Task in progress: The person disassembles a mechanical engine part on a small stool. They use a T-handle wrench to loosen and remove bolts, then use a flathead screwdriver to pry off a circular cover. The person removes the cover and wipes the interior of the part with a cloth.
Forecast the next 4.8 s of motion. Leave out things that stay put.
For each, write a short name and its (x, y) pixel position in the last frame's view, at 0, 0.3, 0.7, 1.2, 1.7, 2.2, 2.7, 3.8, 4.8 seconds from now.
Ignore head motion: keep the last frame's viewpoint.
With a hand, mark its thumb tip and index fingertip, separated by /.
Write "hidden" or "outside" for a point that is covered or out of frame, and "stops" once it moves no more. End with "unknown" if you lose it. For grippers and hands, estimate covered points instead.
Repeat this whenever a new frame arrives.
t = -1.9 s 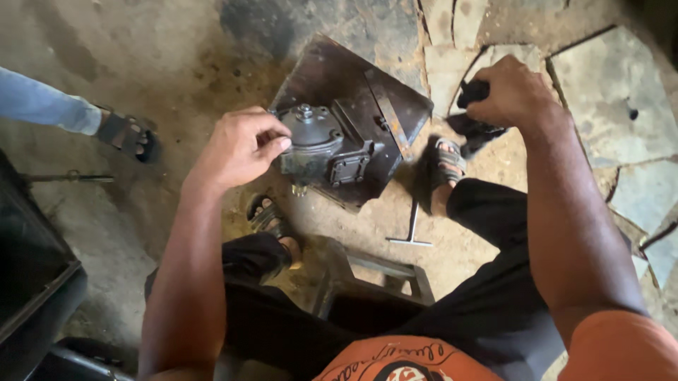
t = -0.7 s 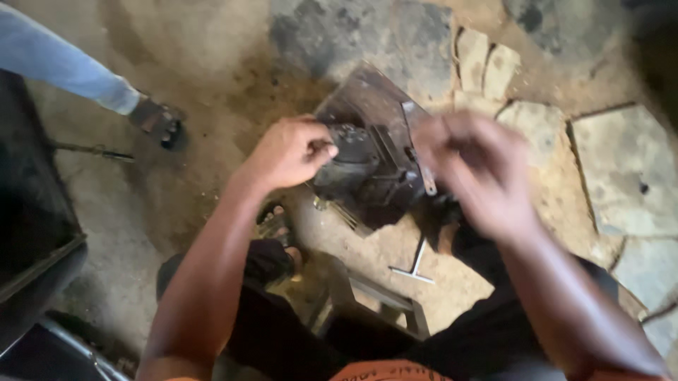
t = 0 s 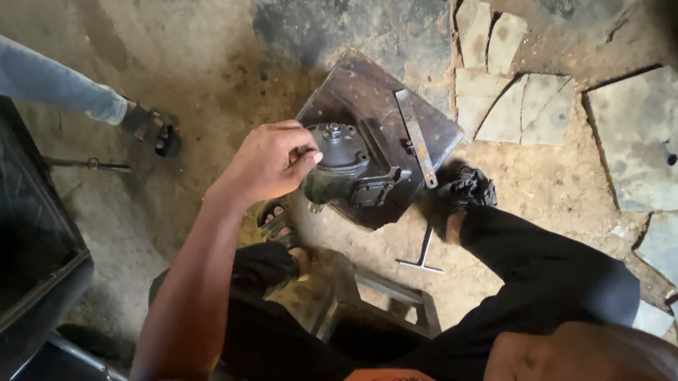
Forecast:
bunch of small dark bolts: (409, 147) (409, 147) hidden hidden hidden hidden hidden (408, 149) (437, 131)
small dark bolt: hidden hidden hidden (353, 158) (351, 159) (352, 160) (341, 138) hidden hidden
left hand: (317, 159)/(313, 154) (315, 161)/(313, 157) (321, 165)/(300, 156) (314, 165)/(318, 152) (323, 164)/(307, 152) (326, 161)/(305, 150) (362, 141)/(332, 144) (315, 124)/(297, 117) (317, 126)/(312, 119)
right hand: outside outside (384, 178)/(382, 164) (358, 166)/(355, 153) (356, 167)/(353, 154) (356, 168)/(353, 155) (350, 158)/(352, 125) (398, 158)/(400, 145) (436, 138)/(436, 113)

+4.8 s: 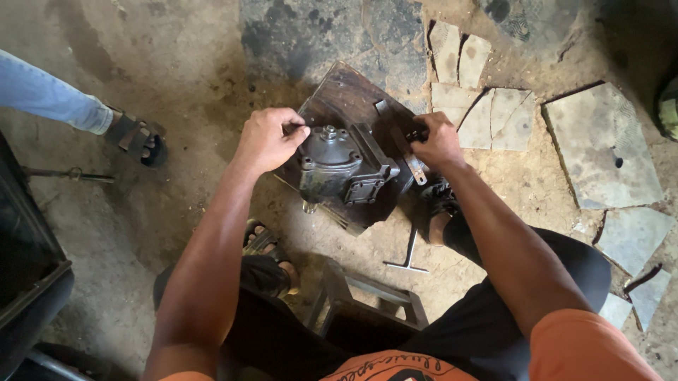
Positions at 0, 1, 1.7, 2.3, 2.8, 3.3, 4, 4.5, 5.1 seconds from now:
small dark bolt: hidden hidden (296, 129) (298, 134) (294, 130) (296, 131) (299, 131) (296, 134) (351, 143)
left hand: (307, 131)/(302, 125) (305, 127)/(302, 126) (297, 123)/(298, 120) (299, 130)/(300, 130) (298, 134)/(295, 131) (300, 135)/(297, 131) (300, 137)/(298, 126) (301, 138)/(292, 135) (349, 141)/(341, 132)
right hand: (417, 142)/(415, 120) (407, 124)/(404, 105) (375, 182)/(374, 158) (377, 184)/(376, 159) (376, 183)/(375, 157) (375, 185)/(374, 160) (374, 185)/(374, 162) (373, 186)/(373, 166) (364, 158)/(357, 145)

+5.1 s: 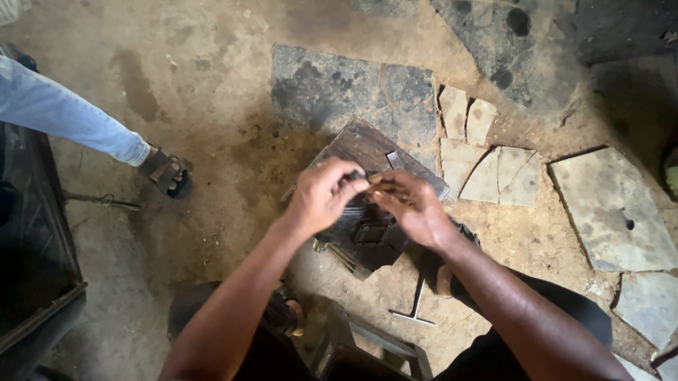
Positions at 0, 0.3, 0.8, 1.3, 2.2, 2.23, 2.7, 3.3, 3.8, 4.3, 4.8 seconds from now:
dark metal engine part with round cover: (358, 219) (358, 219) (358, 219) (358, 219) (358, 219) (358, 219) (358, 219) (359, 206) stops
small dark bolt: (368, 183) (370, 187) (384, 182) (405, 177) (428, 172) (428, 171) hidden hidden hidden hidden hidden
left hand: (366, 181)/(360, 172) (374, 190)/(368, 176) (379, 196)/(382, 157) (357, 201)/(340, 154) (355, 188)/(344, 163) (354, 188)/(344, 163) (360, 212)/(340, 161) (360, 211)/(332, 160) (362, 211)/(343, 162) (361, 212)/(344, 173) (362, 210)/(343, 170)
right hand: (379, 197)/(372, 186) (380, 195)/(366, 186) (393, 180)/(385, 169) (442, 147)/(445, 140) (432, 174)/(427, 165) (433, 174)/(427, 165) (406, 166)/(407, 154) (361, 191)/(357, 148) (367, 193)/(352, 141) (371, 191)/(359, 164) (373, 189)/(360, 167)

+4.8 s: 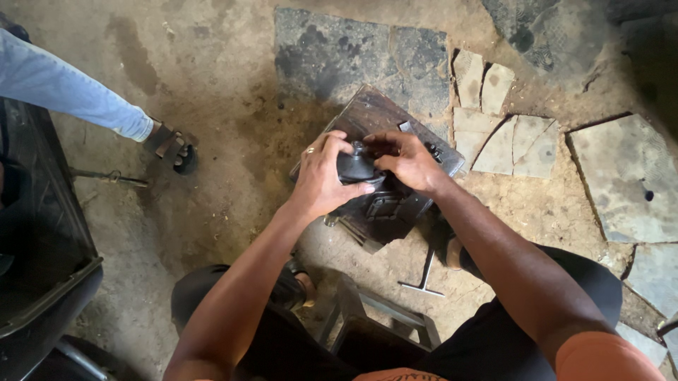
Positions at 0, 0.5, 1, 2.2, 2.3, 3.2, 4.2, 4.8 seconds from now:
dark metal engine part with round cover: (368, 185) (365, 186) (366, 185) (364, 186) (365, 186) (366, 187) (386, 192) (399, 130)
bunch of small dark bolts: (433, 152) hidden hidden (425, 172) (425, 172) (435, 166) hidden hidden
left hand: (369, 188)/(349, 146) (346, 151)/(327, 138) (353, 194)/(334, 132) (357, 195)/(347, 139) (357, 194)/(347, 139) (356, 196)/(348, 139) (354, 191)/(346, 135) (349, 157)/(354, 140)
right hand: (380, 166)/(367, 143) (381, 184)/(376, 153) (383, 182)/(380, 159) (424, 198)/(435, 185) (426, 198)/(434, 187) (419, 186)/(441, 161) (439, 161)/(441, 154) (459, 172)/(462, 168)

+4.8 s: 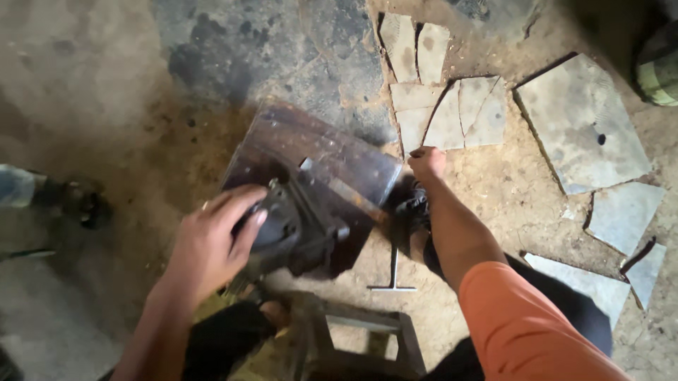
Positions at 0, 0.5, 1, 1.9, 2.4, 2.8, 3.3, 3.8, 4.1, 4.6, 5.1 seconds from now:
rusty flat metal blade: (350, 195) (350, 195) (350, 195) (396, 196) (330, 110) (356, 105) (364, 99) (368, 93) (364, 93) (249, 166) (230, 169)
dark metal engine part with round cover: (286, 224) (279, 207) (287, 217) (286, 269) (287, 276) (291, 277) (276, 274) (271, 268) (269, 274) (262, 290) (262, 290)
bunch of small dark bolts: hidden (415, 112) (406, 144) stops
left hand: (260, 215)/(261, 192) (252, 216)/(255, 192) (261, 210)/(259, 186) (274, 210)/(256, 181) (290, 214)/(277, 192) (307, 214)/(288, 194) (288, 214)/(277, 192) (280, 212)/(274, 195) (276, 211)/(273, 195) (275, 200)/(276, 178) (235, 168)/(242, 168)
right hand: (410, 156)/(412, 150) (409, 117)/(412, 110) (438, 122)/(434, 120) (388, 189)/(393, 180) (301, 160)/(309, 150) (325, 159)/(331, 146) (332, 155)/(339, 144) (339, 154)/(344, 144) (335, 159)/(339, 148) (289, 219)/(269, 188) (307, 180)/(298, 168)

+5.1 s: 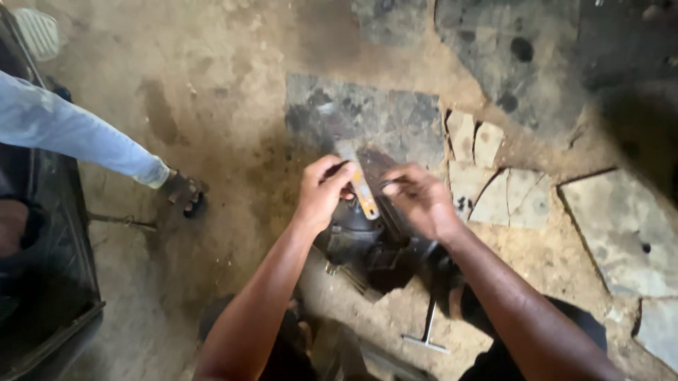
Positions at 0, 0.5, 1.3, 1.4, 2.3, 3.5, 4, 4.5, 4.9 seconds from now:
rusty flat metal blade: (351, 164) (325, 144) (400, 156) (400, 145) (382, 129) (387, 137) (386, 135) (395, 140) (380, 131)
dark metal engine part with round cover: (360, 238) (360, 238) (360, 238) (360, 238) (367, 233) (368, 233) stops
left hand: (351, 167)/(354, 169) (329, 151)/(330, 158) (353, 180)/(358, 173) (353, 186)/(358, 179) (369, 193)/(359, 189) (369, 188)/(358, 191) (376, 195)/(363, 191) stops
right hand: (392, 192)/(388, 181) (411, 198)/(417, 192) (381, 183)/(382, 179) (379, 177)/(381, 175) (366, 174)/(364, 165) (371, 166)/(377, 165) (375, 167)/(370, 153) (371, 163)/(385, 168) (374, 160)/(364, 156)

